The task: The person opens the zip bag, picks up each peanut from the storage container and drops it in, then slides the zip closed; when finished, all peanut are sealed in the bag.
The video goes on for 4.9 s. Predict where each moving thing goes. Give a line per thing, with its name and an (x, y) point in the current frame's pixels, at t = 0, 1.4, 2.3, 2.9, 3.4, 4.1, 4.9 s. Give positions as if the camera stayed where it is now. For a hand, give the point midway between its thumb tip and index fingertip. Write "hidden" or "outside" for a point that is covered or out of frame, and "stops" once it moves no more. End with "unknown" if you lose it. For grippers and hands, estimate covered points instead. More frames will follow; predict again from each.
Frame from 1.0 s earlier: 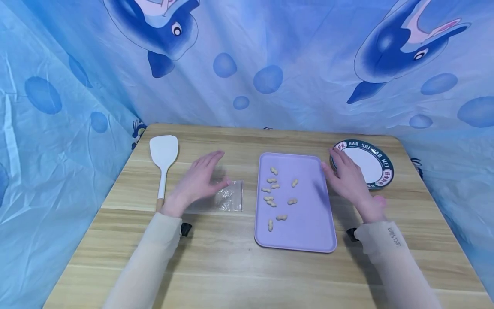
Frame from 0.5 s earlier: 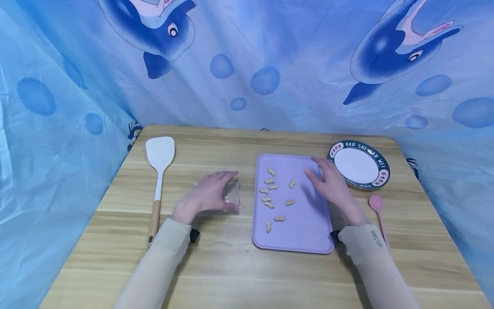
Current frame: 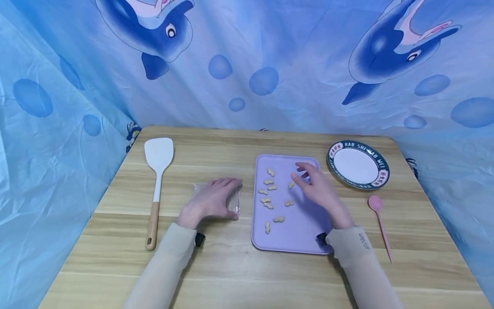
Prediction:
clear plastic zip bag: (218, 199) (220, 200) (236, 202) (239, 203) stops
left hand: (235, 200) (237, 200) (249, 198) (253, 199) (254, 200) (246, 187) (253, 197)
right hand: (291, 170) (269, 185) (253, 194) (252, 202) stops

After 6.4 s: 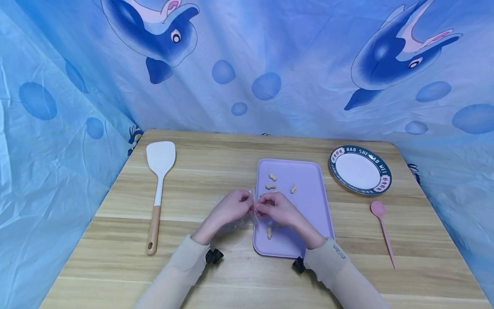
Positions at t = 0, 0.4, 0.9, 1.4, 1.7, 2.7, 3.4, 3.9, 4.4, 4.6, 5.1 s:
left hand: (249, 205) (249, 207) (249, 210) (251, 209) (250, 209) (246, 208) (236, 211) (233, 213) (232, 211) (234, 211) (241, 205)
right hand: (251, 210) (252, 211) (251, 213) (251, 212) (253, 211) (258, 209) (260, 212) stops

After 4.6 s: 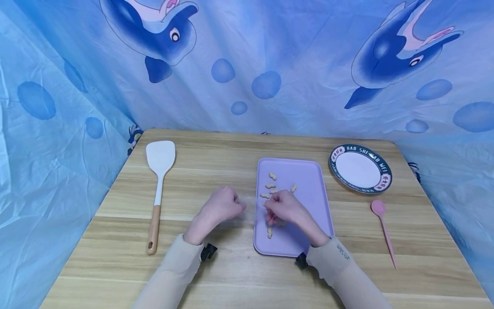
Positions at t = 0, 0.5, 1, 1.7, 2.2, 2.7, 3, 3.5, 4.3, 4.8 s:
left hand: (234, 211) (241, 205) (253, 203) (254, 210) (250, 206) (247, 205) (244, 204) stops
right hand: (263, 210) (263, 211) (263, 210) (260, 210) (260, 209) (261, 206) (273, 194) (291, 185) (290, 192) (290, 191)

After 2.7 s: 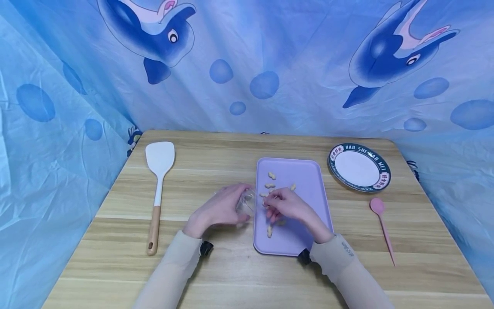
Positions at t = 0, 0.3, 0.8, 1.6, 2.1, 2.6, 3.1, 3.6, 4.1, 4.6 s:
peanut in shell: (293, 186) (293, 186) (293, 186) (293, 188) (293, 187) (276, 189) (259, 198) (250, 205) hidden hidden
right hand: (261, 205) (272, 194) (290, 184) (289, 191) (289, 191) (273, 193) (253, 204) (249, 207) (250, 207) (269, 184)

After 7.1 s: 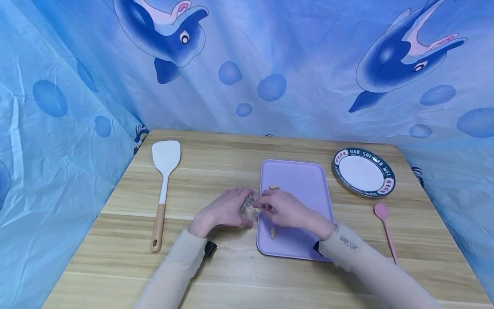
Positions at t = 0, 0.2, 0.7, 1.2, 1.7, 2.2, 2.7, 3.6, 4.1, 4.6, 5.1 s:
peanut in shell: (294, 209) (294, 209) (294, 209) (294, 209) (294, 209) (294, 209) (294, 209) (274, 200) (257, 210) hidden hidden
right hand: (254, 212) (254, 213) (254, 211) (264, 199) (286, 199) (289, 212) (288, 213) (268, 204) (253, 213) stops

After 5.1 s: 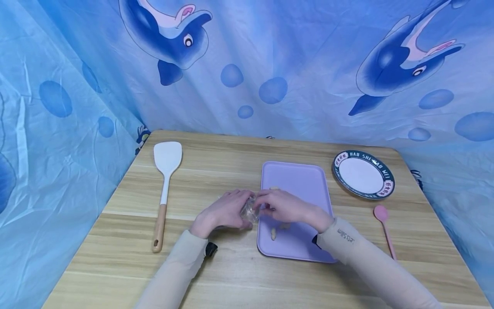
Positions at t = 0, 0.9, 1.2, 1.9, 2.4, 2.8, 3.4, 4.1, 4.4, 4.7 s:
peanut in shell: (277, 194) (277, 194) (277, 194) (278, 195) (278, 191) (272, 195) (258, 211) hidden hidden hidden
right hand: (253, 214) (273, 193) (275, 195) (275, 196) (276, 193) (269, 196) (255, 214) (254, 215) (255, 214) (259, 208)

